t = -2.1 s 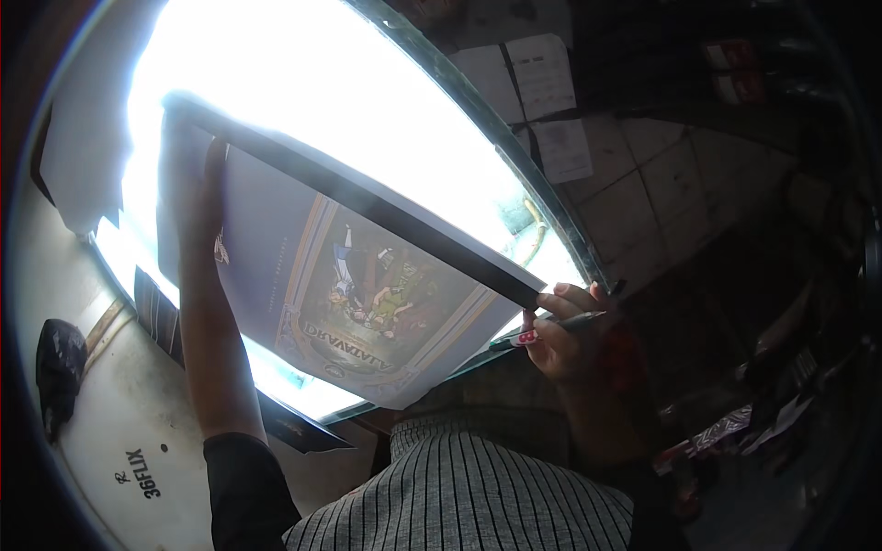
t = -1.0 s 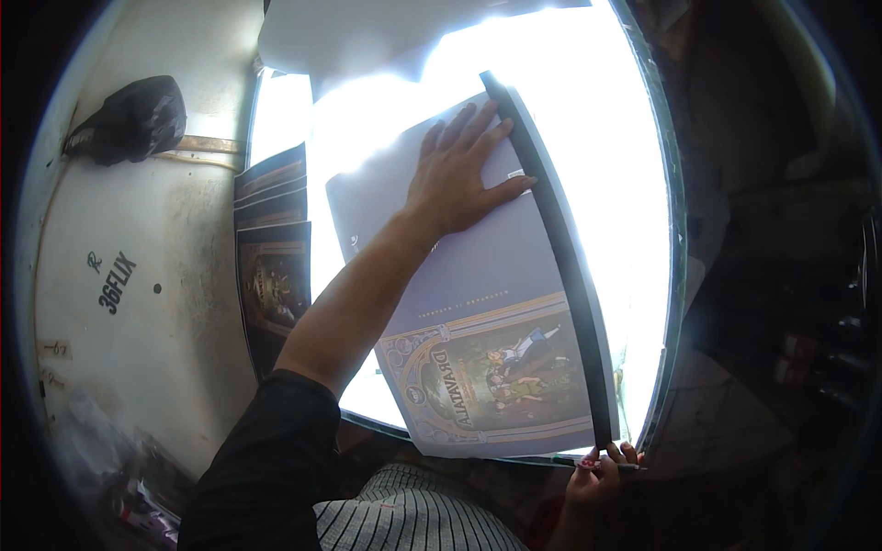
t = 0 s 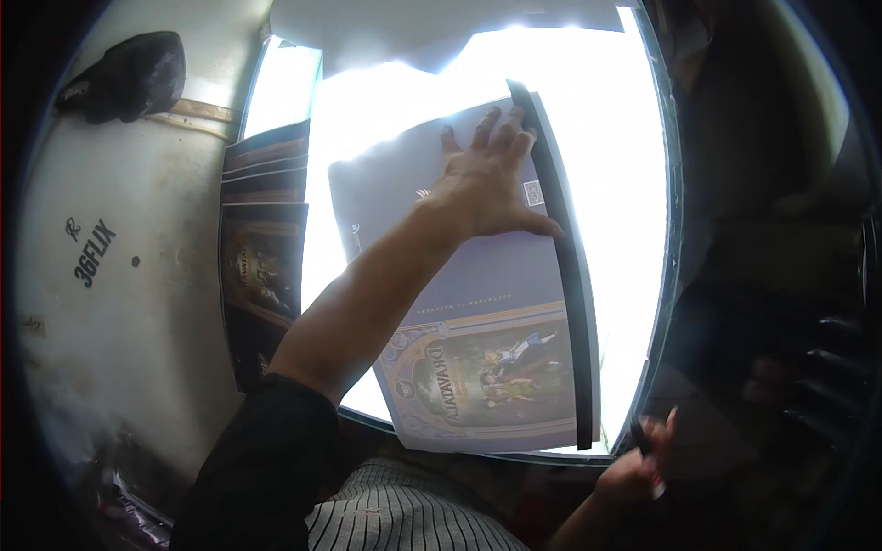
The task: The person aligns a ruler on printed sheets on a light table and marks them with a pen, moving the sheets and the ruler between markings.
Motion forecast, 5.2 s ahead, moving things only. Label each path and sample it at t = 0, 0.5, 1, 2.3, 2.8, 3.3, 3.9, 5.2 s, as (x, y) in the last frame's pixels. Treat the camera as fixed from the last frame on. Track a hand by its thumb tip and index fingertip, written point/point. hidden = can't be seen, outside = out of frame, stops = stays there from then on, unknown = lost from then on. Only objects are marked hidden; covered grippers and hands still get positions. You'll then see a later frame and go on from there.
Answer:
long dark ruler: (569, 262) (570, 249) (571, 257) (590, 300) (610, 263) (591, 258) (658, 281) (512, 281)
pen with red label: (648, 459) (602, 98) (619, 189) (642, 394) (656, 426) (635, 421) (640, 492) (540, 476)
printed navy book cover sheet: (466, 296) (464, 297) (464, 294) hidden (475, 297) (489, 282) (500, 243) (497, 251)
right hand: (645, 460)/(639, 429) (554, 87)/(563, 86) (575, 182)/(580, 179) (607, 399)/(661, 352) (652, 403)/(667, 389) (623, 400)/(642, 391) (645, 463)/(664, 458) (543, 466)/(545, 455)

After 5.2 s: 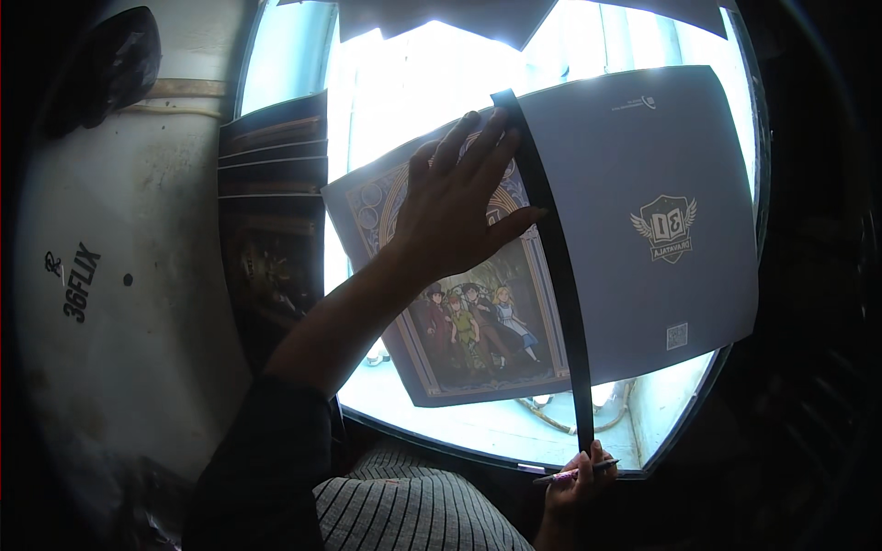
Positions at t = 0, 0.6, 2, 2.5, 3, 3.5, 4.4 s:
long dark ruler: (561, 269) (561, 267) (556, 296) (564, 291) (566, 287) (569, 282) (556, 288)
pen with red label: (575, 472) (574, 472) (572, 472) (584, 480) (618, 119) (621, 194) (572, 458)
printed navy book cover sheet: (549, 237) (549, 236) (566, 275) (558, 254) (555, 254) (551, 254) (558, 257)
left hand: (535, 213)/(513, 128) (534, 213)/(515, 130) (527, 226)/(521, 120) (535, 247)/(525, 121) unknown
right hand: (578, 461)/(581, 452) (571, 469)/(583, 452) (566, 464)/(576, 451) (576, 462)/(592, 454) (565, 108)/(576, 98) (577, 181)/(583, 166) (564, 440)/(570, 435)

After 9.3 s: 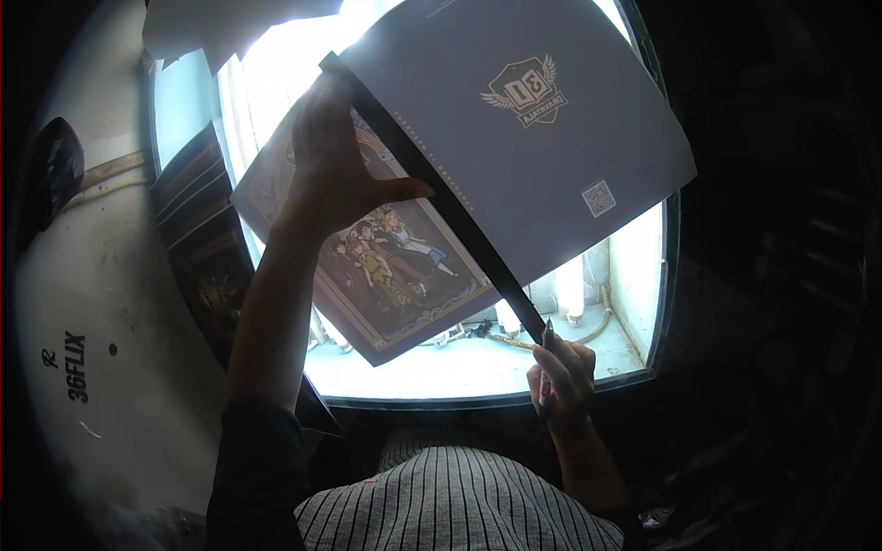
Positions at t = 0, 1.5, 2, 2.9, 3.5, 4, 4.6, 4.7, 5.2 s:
long dark ruler: (451, 209) (449, 205) (458, 199) (489, 165) (492, 153) (534, 168) (567, 162) (571, 163) (599, 152)
pen with red label: (546, 371) (583, 352) (572, 358) (574, 354) (571, 353) hidden hidden hidden hidden
printed navy book cover sheet: (444, 172) (425, 165) (442, 160) outside outside stops
printed navy book cover sheet: (216, 317) (216, 317) (216, 317) (216, 317) (216, 317) (216, 317) (239, 324) (237, 323) hidden
left hand: (426, 185)/(356, 64) (429, 186)/(336, 78) (351, 148)/(293, 102) outside (165, 176)/(170, 155) (192, 193)/(181, 157) (204, 217)/(200, 185) (202, 228)/(196, 199) unknown
right hand: (539, 356)/(535, 344) (564, 341)/(558, 328) (549, 349)/(568, 326) (556, 346)/(569, 326) (553, 336)/(570, 320) (607, 325)/(666, 300) (646, 316)/(687, 288) (648, 314)/(688, 286) (663, 298)/(678, 283)

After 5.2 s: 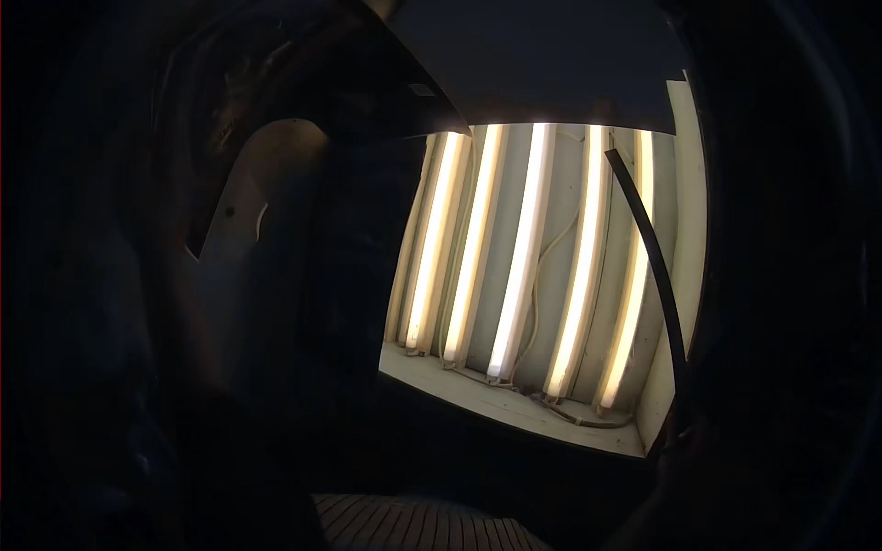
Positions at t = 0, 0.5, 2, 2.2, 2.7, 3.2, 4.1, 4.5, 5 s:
long dark ruler: (666, 289) (669, 279) (608, 247) (603, 257) (601, 258) (607, 282) (606, 298) (607, 298) (609, 306)
pen with red label: hidden hidden (631, 416) (629, 417) (627, 421) (630, 443) stops
printed navy book cover sheet: (289, 76) (547, 256) (545, 240) (559, 243) (597, 251) (637, 262) (642, 298) (645, 298) (644, 306)
left hand: (181, 135)/(180, 133) (567, 433)/(573, 383) (587, 186)/(569, 141) unknown
right hand: (675, 416)/(691, 410) (672, 421)/(690, 411) (623, 405)/(636, 390) (623, 406)/(634, 393) (621, 409)/(629, 397) (622, 427)/(643, 420) (609, 426)/(636, 415) stops

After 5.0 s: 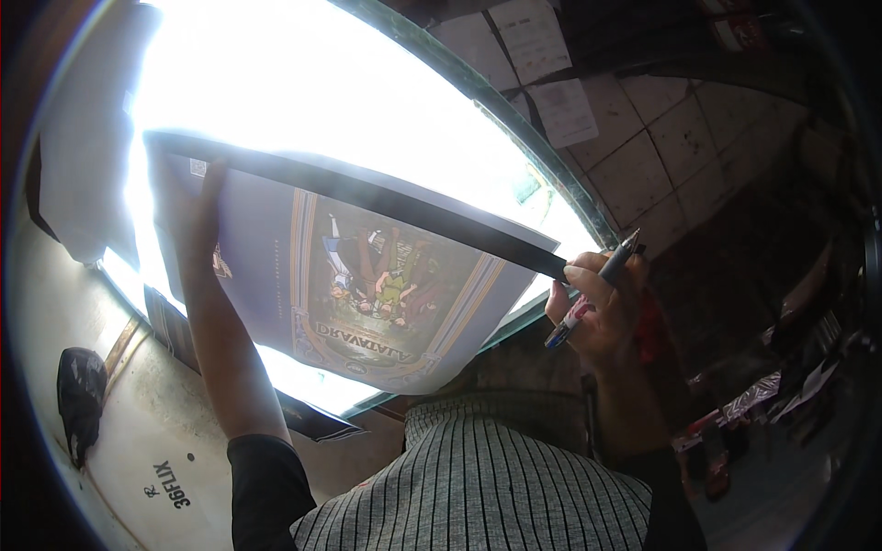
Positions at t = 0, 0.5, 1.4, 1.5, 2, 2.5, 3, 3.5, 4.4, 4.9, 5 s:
long dark ruler: (365, 191) (302, 155) hidden hidden hidden (273, 153) (312, 182) (344, 195) stops
pen with red label: (593, 289) (405, 78) (157, 80) (156, 79) (159, 79) (187, 77) (598, 294) (585, 298) (577, 299) (578, 294) (584, 293)
printed navy book cover sheet: (295, 264) (276, 267) hidden hidden hidden (270, 274) (285, 266) (285, 266) (285, 266) (266, 274) (268, 275)
left hand: (220, 157)/(155, 136) (253, 153)/(160, 139) unknown
right hand: (553, 281)/(569, 261) (352, 89)/(335, 58) (147, 114)/(149, 104) (146, 115)/(148, 104) (148, 114)/(148, 104) (172, 116)/(173, 103) (566, 275)/(568, 266) (554, 276)/(557, 268) (547, 289)/(545, 288) (549, 290)/(544, 285) (554, 289)/(551, 278)

